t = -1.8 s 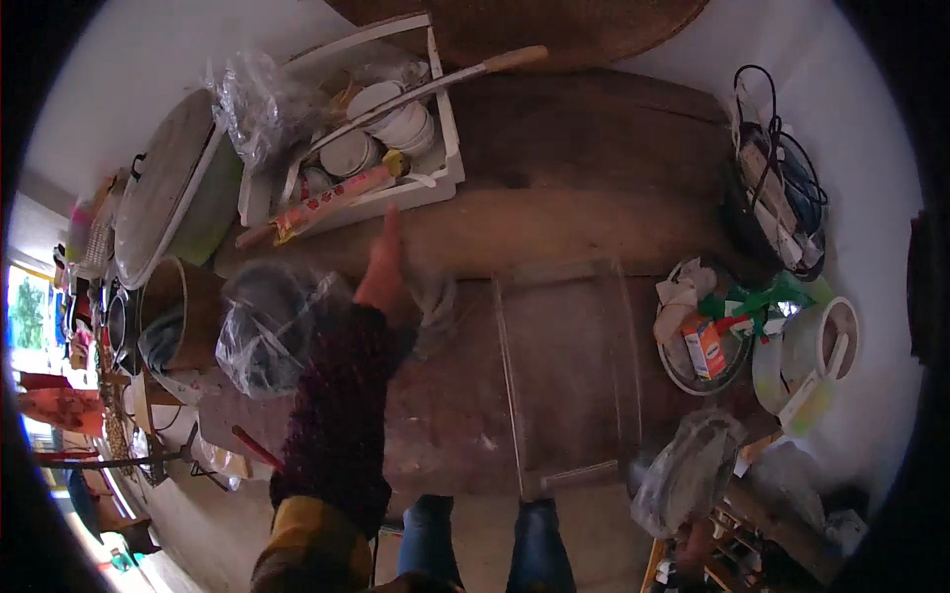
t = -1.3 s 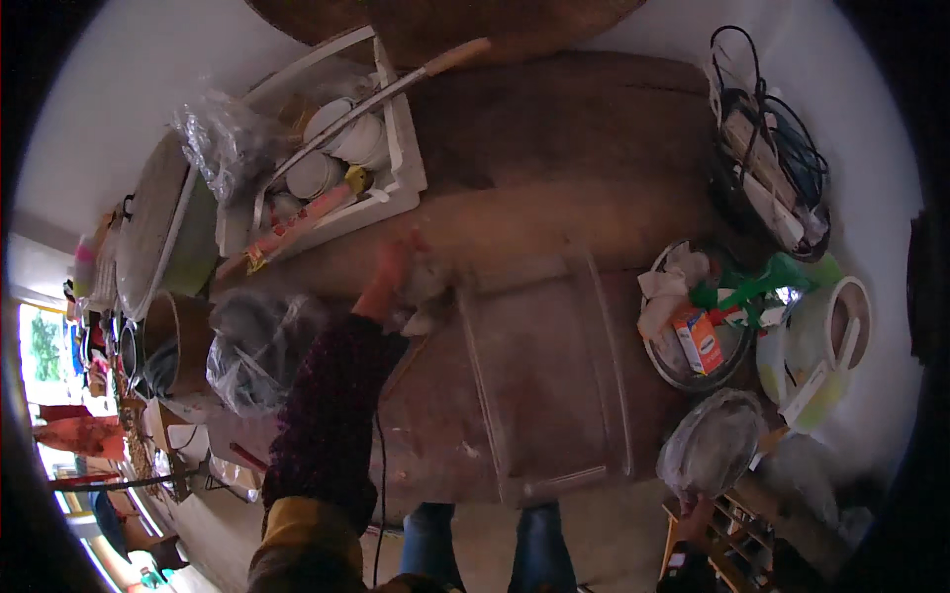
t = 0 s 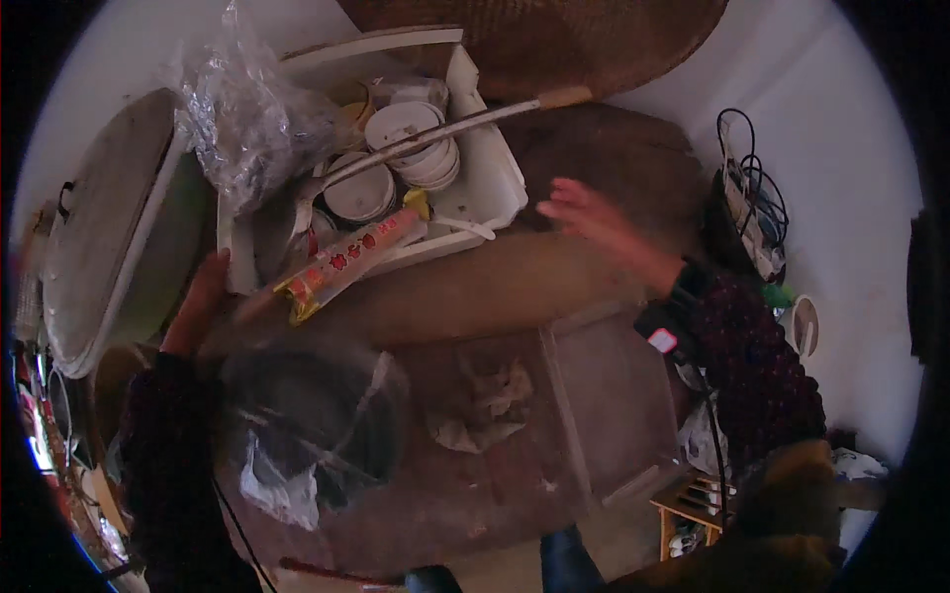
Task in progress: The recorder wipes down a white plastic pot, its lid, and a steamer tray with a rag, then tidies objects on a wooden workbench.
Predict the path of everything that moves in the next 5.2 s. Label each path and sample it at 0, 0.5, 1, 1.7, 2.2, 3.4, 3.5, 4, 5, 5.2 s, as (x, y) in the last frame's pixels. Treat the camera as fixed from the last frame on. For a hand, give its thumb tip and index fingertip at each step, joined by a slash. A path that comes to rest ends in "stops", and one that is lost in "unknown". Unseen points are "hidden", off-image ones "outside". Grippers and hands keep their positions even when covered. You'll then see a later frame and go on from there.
round metal basin in clear plastic bag: (701, 437) (701, 437) (701, 437) (701, 437) (701, 437) (701, 437) (701, 437) (701, 437) (697, 473) (683, 473)
white plastic bin of bowls and utensils: (364, 170) (362, 170) (404, 175) (498, 177) (508, 170) (557, 172) stops
dark pot in clear plastic bag: (312, 427) (312, 427) (312, 427) (312, 427) (312, 427) (223, 459) (224, 460) (219, 472) (234, 471) (234, 471)
left hand: (235, 256)/(240, 251) (235, 252)/(235, 245) (247, 284)/(236, 254) (356, 237)/(351, 213) (154, 495)/(123, 451) (202, 509)/(197, 490) (202, 508)/(196, 489) (217, 525)/(194, 491) (178, 544)/(169, 520) (227, 553)/(211, 528)
right hand: (543, 207)/(553, 183) (495, 180)/(509, 168) (544, 206)/(558, 191) (650, 235)/(668, 215) (607, 182)/(605, 144) (264, 459)/(269, 432) (267, 464)/(270, 435) (300, 486)/(274, 477) (677, 507)/(695, 490) (659, 522)/(669, 509)

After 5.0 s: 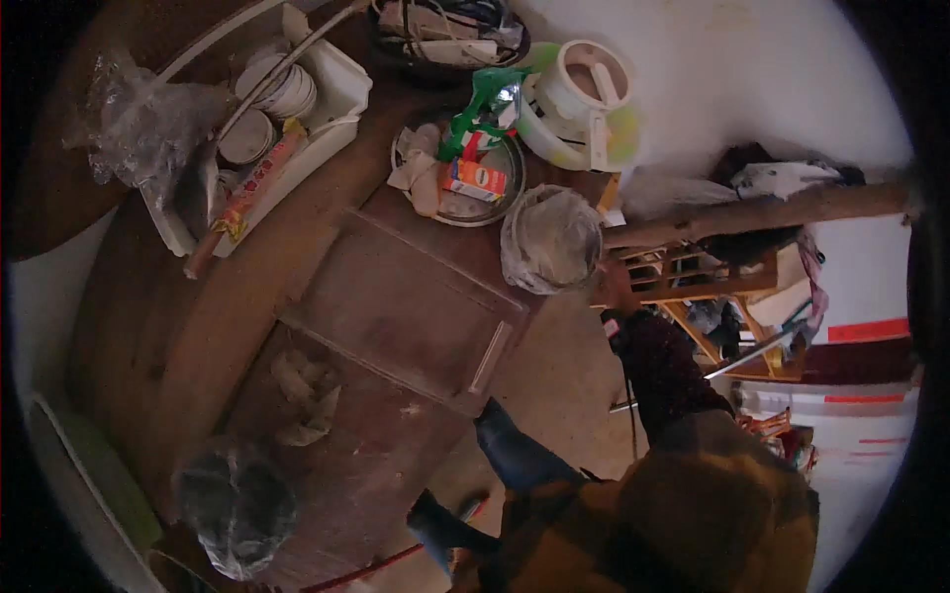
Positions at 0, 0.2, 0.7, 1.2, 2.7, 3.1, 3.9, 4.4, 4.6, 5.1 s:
round metal basin in clear plastic bag: (552, 239) (557, 248) (513, 209) (203, 326) (212, 305) stops
red-handled broom: (371, 566) (371, 566) (371, 566) (373, 561) hidden hidden (95, 482) (102, 498) outside hidden
left hand: (253, 590)/(242, 581) (270, 564)/(255, 558) (325, 492)/(309, 479) (355, 556)/(342, 554) unknown
right hand: (575, 278)/(581, 254) (585, 301)/(584, 284) (592, 285)/(584, 264) (294, 320)/(280, 314) unknown

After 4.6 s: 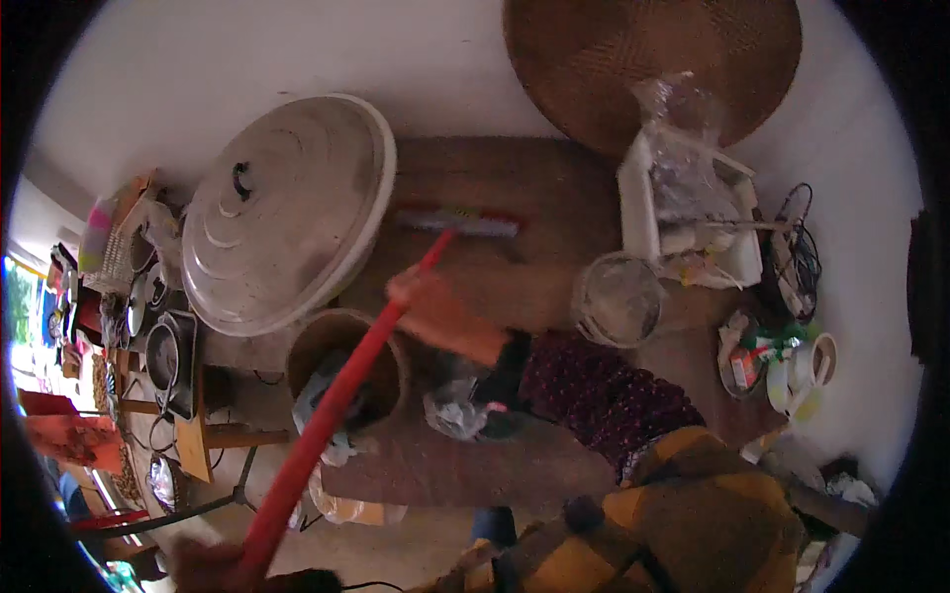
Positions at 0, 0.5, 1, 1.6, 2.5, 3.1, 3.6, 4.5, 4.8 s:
red-handled broom: (353, 374) (363, 481) hidden (791, 362) (670, 569) (726, 475) (733, 453) stops
wooden bucket with cloth: (349, 374) (349, 374) (349, 374) (349, 374) (402, 295) (646, 427) (586, 408) (498, 179) (527, 206)
clear rectangular plastic lid: (687, 388) (687, 388) (687, 388) (687, 388) (687, 388) (687, 388) (685, 402) (749, 425) (818, 373)
left hand: (344, 458)/(342, 459) outside unknown
right hand: (403, 313)/(400, 300) (434, 320)/(440, 314) (523, 543)/(509, 535) (749, 493)/(754, 485) (649, 556)/(648, 556) (690, 489)/(687, 478) (669, 460)/(669, 458) (704, 509)/(696, 509) (805, 460)/(801, 454)

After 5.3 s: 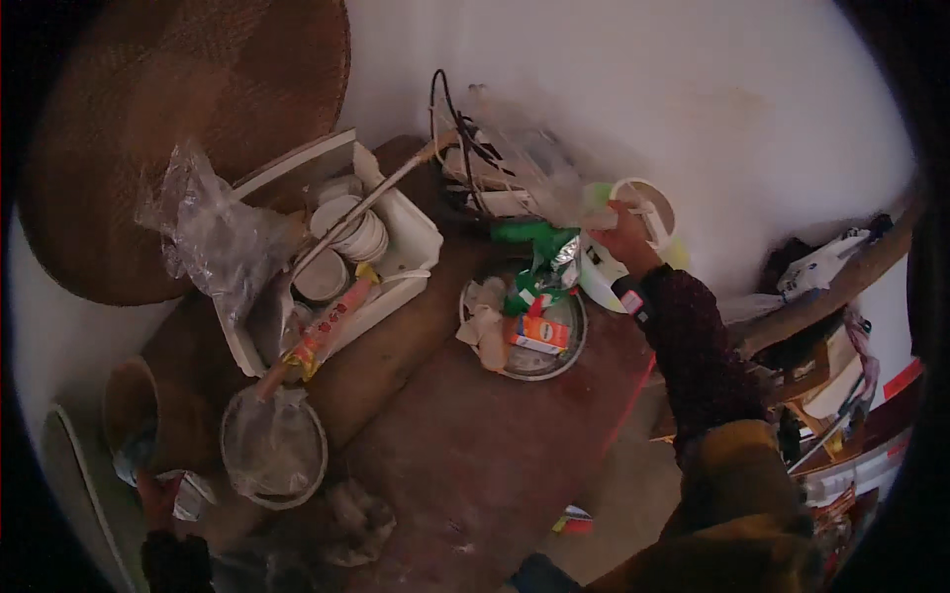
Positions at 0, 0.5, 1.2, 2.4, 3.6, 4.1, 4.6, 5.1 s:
crumpled beige rag: (356, 522) (356, 522) (356, 522) (356, 522) (356, 522) (362, 505) (350, 548) (371, 538)
dark pot in clear plastic bag: (267, 574) (267, 574) (267, 574) (268, 586) (184, 454) stops
red-handled broom: (629, 408) (629, 408) (629, 408) (629, 408) (629, 408) (629, 408) (629, 408) (624, 442)
wooden bucket with cloth: (157, 423) (167, 417) (173, 334) (188, 353) stops
left hand: (176, 478)/(151, 454) (182, 476)/(150, 453) (171, 381)/(146, 350) outside (172, 468)/(173, 461) (381, 543)/(369, 517) (346, 563)/(336, 551) (390, 574)/(376, 566)
right hand: (592, 229)/(602, 205) (596, 216)/(603, 189) (426, 429)/(425, 423) (328, 590)/(301, 549) (213, 431)/(213, 423) (493, 531)/(498, 514) (653, 496)/(659, 484) (603, 454)/(600, 447)

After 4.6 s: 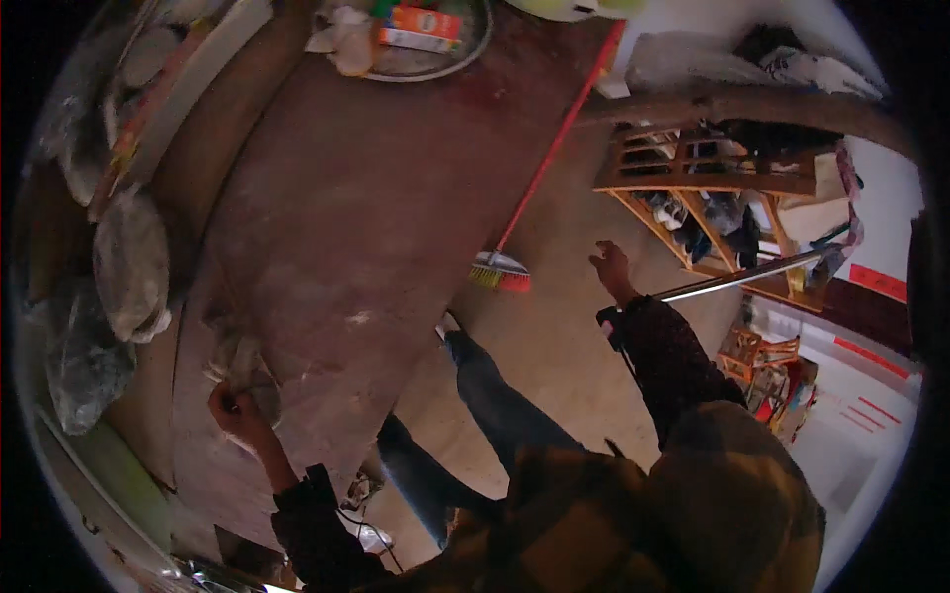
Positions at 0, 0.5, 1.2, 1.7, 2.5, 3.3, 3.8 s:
crumpled beige rag: (242, 371) (261, 350) (267, 343) (335, 457) (423, 580) (476, 572) (523, 582)
red-handled broom: (552, 148) (563, 180) (648, 314) (640, 311) (398, 249) (531, 295) (478, 578)
thin wooden chopstick: (227, 285) (227, 285) (225, 281) (275, 441) outside outside outside
left hand: (238, 393)/(225, 382) (289, 390)/(270, 385) (253, 313)/(243, 312) (333, 444)/(321, 436) outside/(400, 588) (457, 592)/(457, 588) outside
right hand: (589, 256)/(596, 242) (527, 199)/(523, 190) (680, 365)/(680, 354) (677, 388)/(669, 355) (473, 291)/(451, 247) (613, 352)/(594, 333) (546, 566)/(515, 558)

